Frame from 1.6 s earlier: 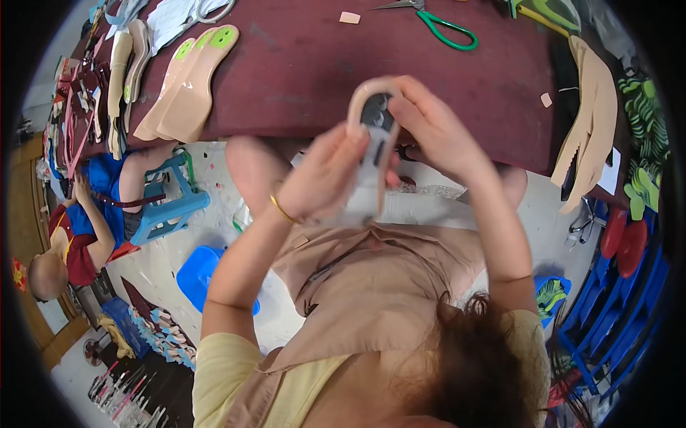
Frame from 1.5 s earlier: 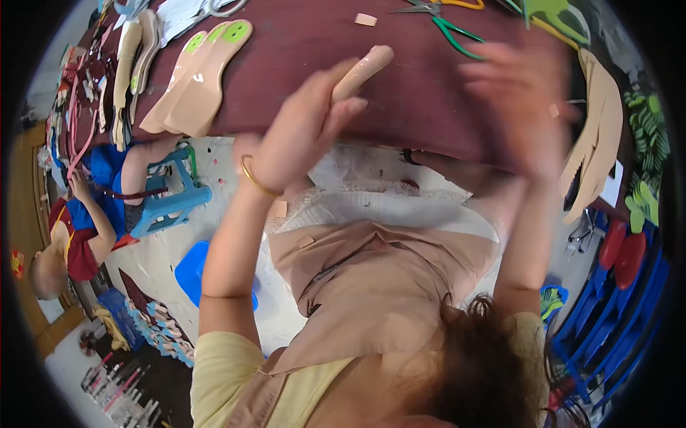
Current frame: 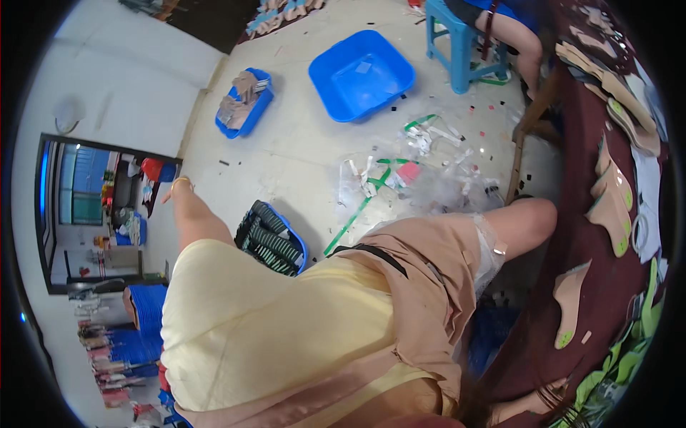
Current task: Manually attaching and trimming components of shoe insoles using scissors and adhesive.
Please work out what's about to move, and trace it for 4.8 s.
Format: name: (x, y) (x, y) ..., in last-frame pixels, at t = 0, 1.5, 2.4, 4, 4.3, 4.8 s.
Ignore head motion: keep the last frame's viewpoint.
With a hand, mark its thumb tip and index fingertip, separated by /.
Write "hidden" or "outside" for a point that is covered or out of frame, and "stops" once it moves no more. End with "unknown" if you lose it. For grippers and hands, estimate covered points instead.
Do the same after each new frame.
beige covered insole with green heel: (569, 300) (568, 263) (597, 201) stops
green and yellow handled scissors: hidden (591, 363) (555, 399) stops
beige insole cover piece: outside outside outside (575, 311) (585, 323) (585, 323)
green insole board with printed back: hidden hidden hidden (583, 387) (563, 386) (530, 354)
left hand: (203, 186)/(189, 174) (583, 256)/(587, 242) (573, 305)/(584, 304) (596, 291)/(597, 287) (593, 325)/(616, 288) (564, 345)/(565, 345)
right hand: (568, 376)/(569, 384) (587, 366)/(575, 361) outside (571, 404)/(568, 416) (552, 397)/(543, 394) (534, 362)/(542, 363)

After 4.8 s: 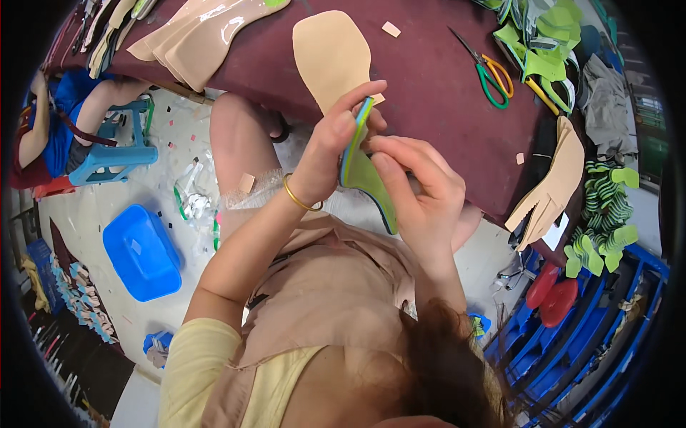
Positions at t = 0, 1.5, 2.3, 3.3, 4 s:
beige insole cover piece: (333, 62) (338, 68) (358, 143) (413, 133) (383, 116)
green insole board with printed back: (362, 169) (425, 136) (405, 139) (365, 155) (395, 150)
left hand: (346, 116)/(376, 85) (317, 40)/(287, 29) (352, 95)/(395, 93) (367, 88)/(385, 96) (355, 138)/(364, 154)
right hand: (379, 157)/(385, 140) (429, 170)/(430, 143) (419, 158)/(416, 139) (370, 174)/(369, 150) (436, 146)/(415, 111)

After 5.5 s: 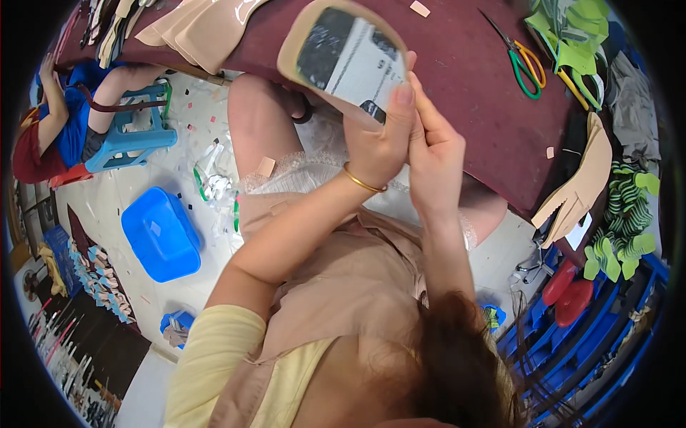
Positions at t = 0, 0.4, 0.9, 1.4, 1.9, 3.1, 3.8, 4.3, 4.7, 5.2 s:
green and yellow handled scissors: (516, 51) (516, 51) (516, 51) (516, 51) (516, 51) (516, 51) (506, 51) (424, 121) (492, 29) (492, 29)
beige insole cover piece: (334, 103) (315, 77) (348, 112) (349, 105) (341, 22) (379, 175) (357, 186) (362, 198) (385, 181) (379, 190)
green insole board with printed back: (364, 77) (350, 68) (382, 99) (376, 95) (411, 78) (403, 99) (368, 64) (371, 59) (374, 54) (389, 65)
left hand: (405, 85)/(400, 64) (343, 59)/(387, 73) (397, 123)/(415, 104) (377, 81)/(400, 87) (411, 66)/(429, 55) (413, 90)/(405, 92) (377, 64)/(390, 81) (381, 62)/(398, 71) (377, 54)/(403, 67) (389, 68)/(422, 78)
right hand: (404, 108)/(405, 80) (403, 141)/(386, 126) (428, 113)/(418, 135) (385, 120)/(410, 82) (447, 95)/(447, 86) (430, 111)/(420, 113) (518, 75)/(523, 55) (417, 136)/(429, 103) (414, 103)/(399, 82) (427, 117)/(397, 85)

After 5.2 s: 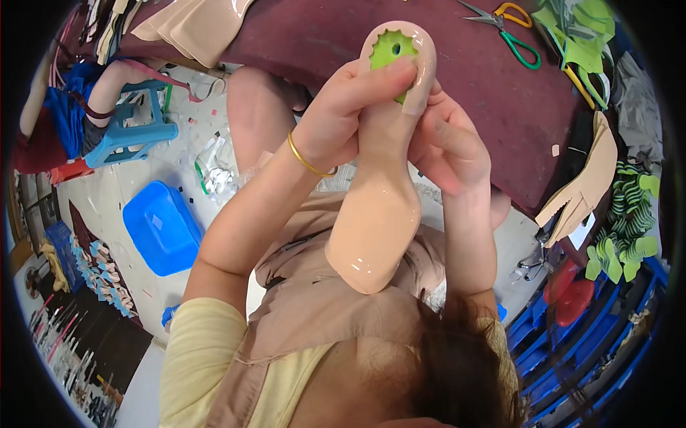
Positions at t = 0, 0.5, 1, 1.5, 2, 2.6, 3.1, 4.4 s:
green and yellow handled scissors: (503, 24) (503, 24) (503, 24) (503, 24) (503, 24) (503, 24) (503, 24) (427, 12)
beige insole cover piece: (381, 187) (383, 168) (385, 166) (378, 173) (377, 169) (389, 176) (379, 125) (340, 49)
green insole board with printed back: (393, 56) (393, 64) (405, 54) (399, 45) (395, 45) (416, 158) (413, 111) hidden
left hand: (394, 59)/(428, 70) (393, 42)/(422, 61) (402, 84)/(404, 73) (393, 78)/(404, 77) (389, 80)/(398, 75) (382, 109)/(445, 141) (430, 79)/(434, 100) (319, 34)/(291, 0)
right hand: (434, 111)/(402, 77) (418, 94)/(420, 100) (419, 91)/(418, 95) (439, 97)/(441, 102) (409, 96)/(426, 99) (438, 108)/(409, 83) (433, 70)/(433, 46) outside/(419, 4)

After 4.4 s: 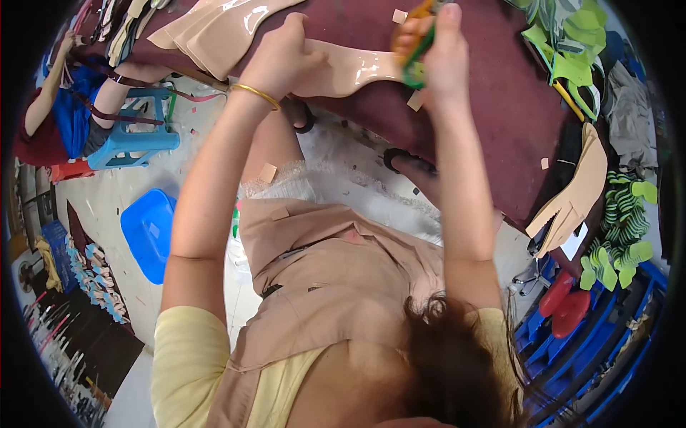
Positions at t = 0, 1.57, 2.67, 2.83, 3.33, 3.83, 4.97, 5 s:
green and yellow handled scissors: (421, 37) (502, 61) stops
beige insole cover piece: (343, 70) (250, 31) (231, 10) stops
beige insole cover piece: hidden (587, 189) (589, 196) (566, 199) (535, 175) (495, 134) (342, 15) (337, 14)
beige insole cover piece: hidden hidden (576, 204) (552, 209) (522, 175) (514, 206) (577, 192) (577, 192)
left hand: (324, 54)/(299, 21) (318, 24)/outside (427, 107)/(433, 95) (462, 116)/(461, 108) (511, 196)/(535, 163) (433, 97)/(442, 106) (329, 19)/(325, 16) (328, 19)/(325, 17)
right hand: (446, 12)/(415, 29) (423, 150)/(426, 143) (593, 194)/(596, 193) (573, 194)/(576, 194) (539, 177)/(538, 176) (562, 251)/(563, 236) outside/(539, 7) outside/(540, 10)

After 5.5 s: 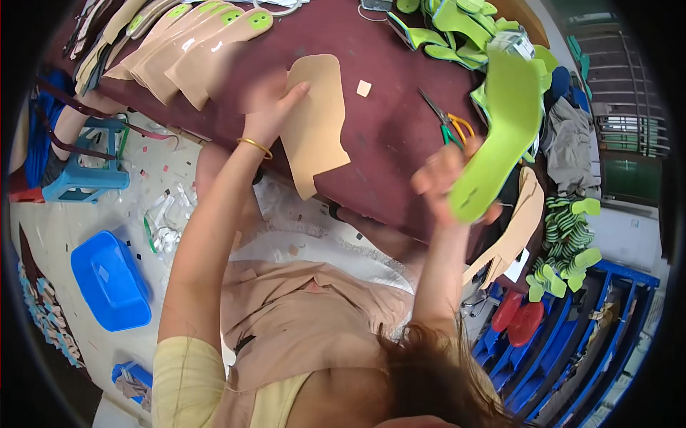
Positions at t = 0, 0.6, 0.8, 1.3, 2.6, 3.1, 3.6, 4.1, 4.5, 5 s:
beige insole cover piece: (315, 120) (361, 275) (363, 281) (333, 216) (371, 223) (420, 257) (401, 228) (333, 231) (315, 222) (328, 225)
green insole board with printed back: (502, 134) (375, 197) (373, 196) (365, 199) (389, 204) (367, 190) (353, 185) (344, 177) (316, 163) (338, 174)
left hand: (305, 84)/(300, 79) (329, 177)/(375, 168) (329, 177)/(377, 169) (361, 205)/(374, 178) (328, 159)/(362, 185) (270, 128)/(324, 164) (320, 132)/(357, 139) (354, 194)/(358, 174) (341, 175)/(354, 167) (354, 203)/(362, 202)
right hand: (493, 208)/(471, 137) (359, 250)/(376, 222) (358, 249)/(375, 222) (351, 251)/(369, 216) (390, 217)/(389, 183) (318, 222)/(342, 206) (337, 227)/(347, 205) (351, 213)/(353, 188) (360, 206)/(357, 176) (382, 185)/(372, 202)

